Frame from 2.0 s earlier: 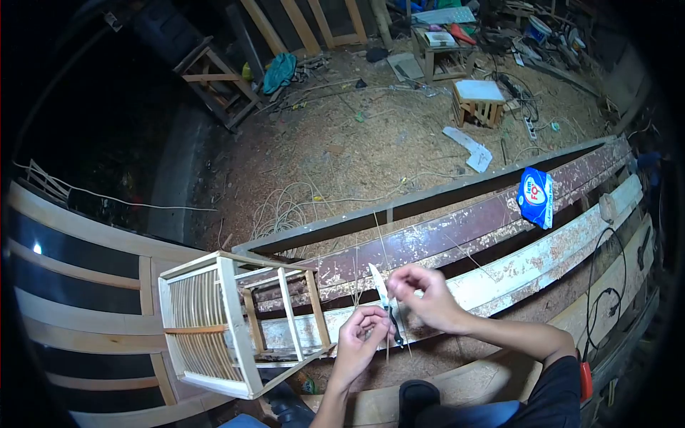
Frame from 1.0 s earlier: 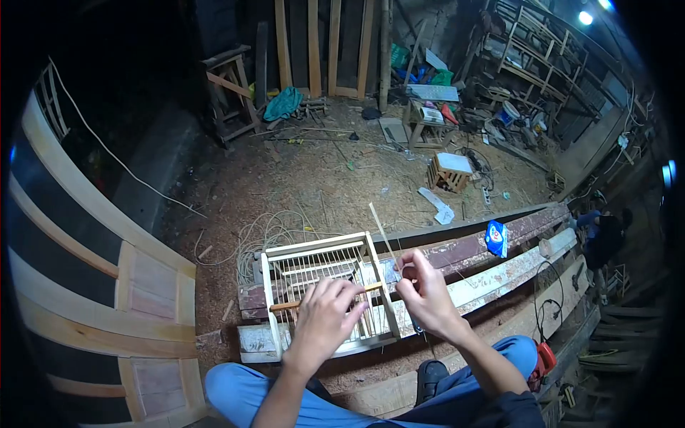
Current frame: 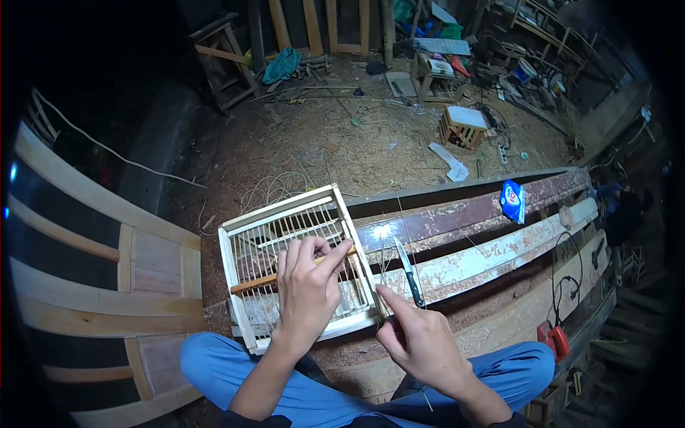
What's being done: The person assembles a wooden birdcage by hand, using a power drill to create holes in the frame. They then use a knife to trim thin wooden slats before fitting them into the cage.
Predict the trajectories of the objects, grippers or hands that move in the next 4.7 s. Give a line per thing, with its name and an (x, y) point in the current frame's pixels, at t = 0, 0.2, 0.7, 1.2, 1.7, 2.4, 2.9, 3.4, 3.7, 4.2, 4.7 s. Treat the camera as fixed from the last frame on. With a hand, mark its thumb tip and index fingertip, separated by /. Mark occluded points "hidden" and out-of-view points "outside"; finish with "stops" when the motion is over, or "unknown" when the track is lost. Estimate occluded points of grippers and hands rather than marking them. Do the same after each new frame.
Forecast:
thin wooden stick: (407, 355) (412, 351) (409, 353) (411, 351) (409, 349) (387, 313) (374, 299) (368, 298) (368, 294) (358, 280) (362, 279)
right hand: (382, 322)/(385, 283) (383, 321)/(384, 280) (378, 327)/(381, 285) (379, 327)/(382, 284) (378, 324)/(381, 282) (387, 304)/(395, 304) (378, 301)/(384, 300) (378, 301)/(381, 296) (373, 293)/(377, 293) (368, 288)/(364, 269) (370, 285)/(382, 287)

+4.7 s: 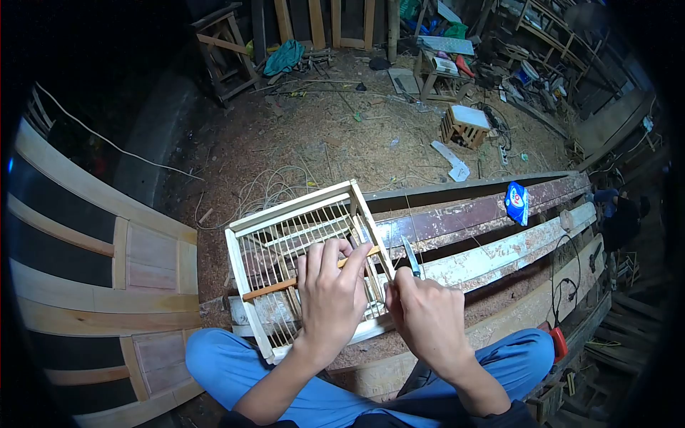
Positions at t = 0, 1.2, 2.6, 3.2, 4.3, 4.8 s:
right hand: (394, 289)/(406, 290) (389, 291)/(403, 293) (390, 289)/(395, 288) stops

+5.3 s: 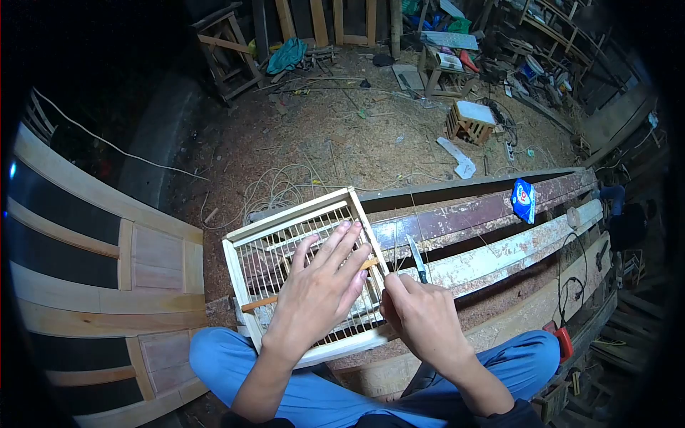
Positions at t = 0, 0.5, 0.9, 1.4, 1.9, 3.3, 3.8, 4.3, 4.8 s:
thin wooden stick: (380, 281) (379, 282) (379, 282) (378, 280) (378, 281) (378, 283) (378, 278) (372, 274) (371, 271)
right hand: (385, 300)/(394, 293) (385, 299)/(395, 294) (389, 297)/(396, 293) (390, 297)/(393, 293) (388, 297)/(392, 295) (395, 303)/(399, 303) (395, 301)/(397, 300) (384, 298)/(394, 294) (394, 323)/(410, 311)

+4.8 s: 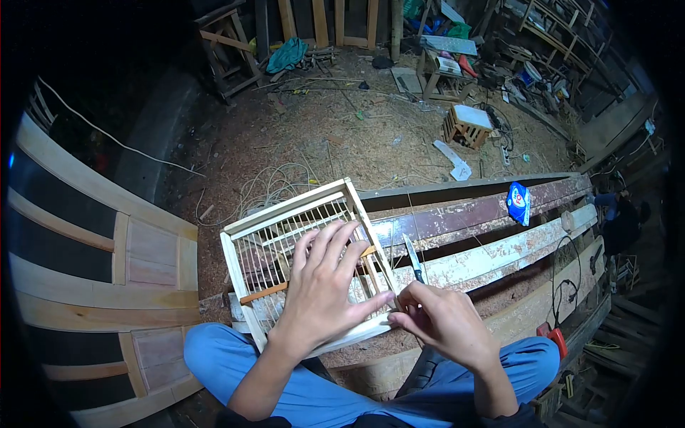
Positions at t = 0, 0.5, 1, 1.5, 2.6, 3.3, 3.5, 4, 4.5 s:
left hand: (390, 291)/(362, 244) (391, 296)/(379, 252) (386, 314)/(395, 302) (391, 317)/(398, 303) (391, 315)/(396, 299) stops
right hand: (394, 315)/(410, 303) (408, 332)/(410, 319) (407, 332)/(409, 320) (407, 331)/(410, 320) (402, 330)/(410, 312) (413, 324)/(415, 315) (416, 318)/(413, 307) (416, 329)/(413, 313) (423, 311)/(413, 303)

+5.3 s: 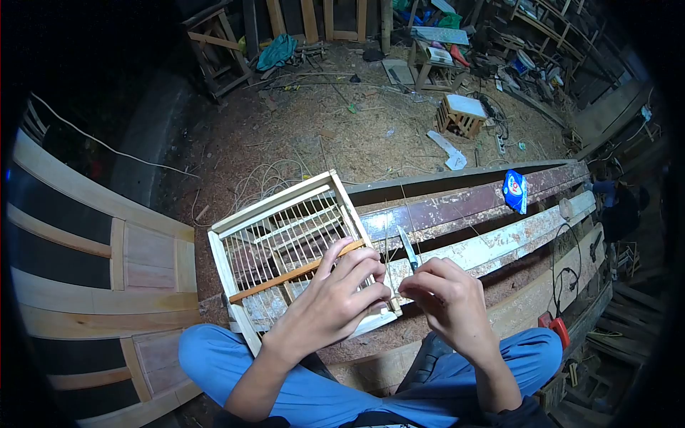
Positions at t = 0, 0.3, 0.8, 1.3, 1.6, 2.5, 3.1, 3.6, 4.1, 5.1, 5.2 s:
wooden birdcage: (299, 265) (298, 266) (297, 266) (299, 265) (298, 265) (277, 271) (308, 293) (332, 314) (333, 320) (358, 301) (356, 299)
left hand: (380, 307)/(384, 292) (384, 311)/(383, 284) (379, 306)/(380, 291) (381, 302)/(375, 287) (381, 301)/(377, 287) (294, 271)/(288, 257) (319, 299)/(304, 290) (304, 303)/(300, 278) (336, 327)/(323, 293) (340, 271)/(319, 263) (338, 269)/(319, 262)
right hand: (411, 293)/(407, 284) (421, 264)/(417, 255) (418, 277)/(422, 258) (400, 289)/(402, 269) (392, 305)/(392, 273) (365, 285)/(363, 251) (386, 240)/(381, 224) (391, 271)/(381, 257) (363, 296)/(355, 278) (360, 261)/(373, 232) (358, 257)/(373, 228)

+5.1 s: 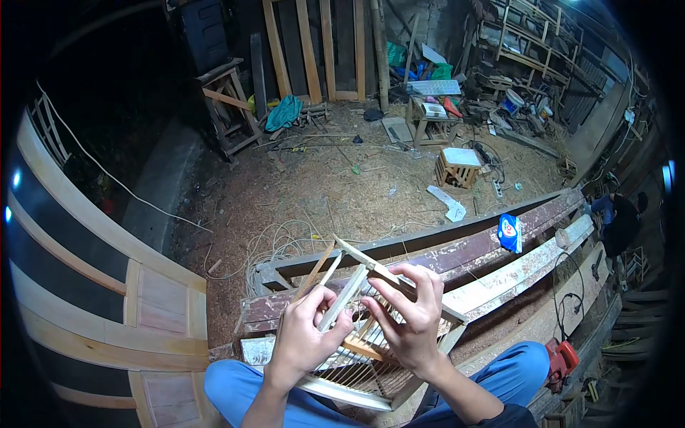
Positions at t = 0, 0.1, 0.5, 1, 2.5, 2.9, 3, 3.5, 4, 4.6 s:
left hand: (352, 309)/(336, 305) (350, 308)/(336, 304) (340, 298)/(334, 300) (352, 306)/(345, 302) (346, 310)/(333, 269) (345, 314)/(332, 275) (346, 309)/(328, 272) (344, 304)/(319, 276) (340, 304)/(314, 279) (339, 303)/(308, 279)
right hand: (367, 302)/(375, 280) (365, 299)/(375, 277) (365, 291)/(373, 270) (362, 289)/(372, 278) (356, 305)/(353, 277) (356, 306)/(352, 277) (355, 308)/(354, 277) (352, 309)/(352, 277) (348, 310)/(343, 284) (346, 315)/(342, 288)

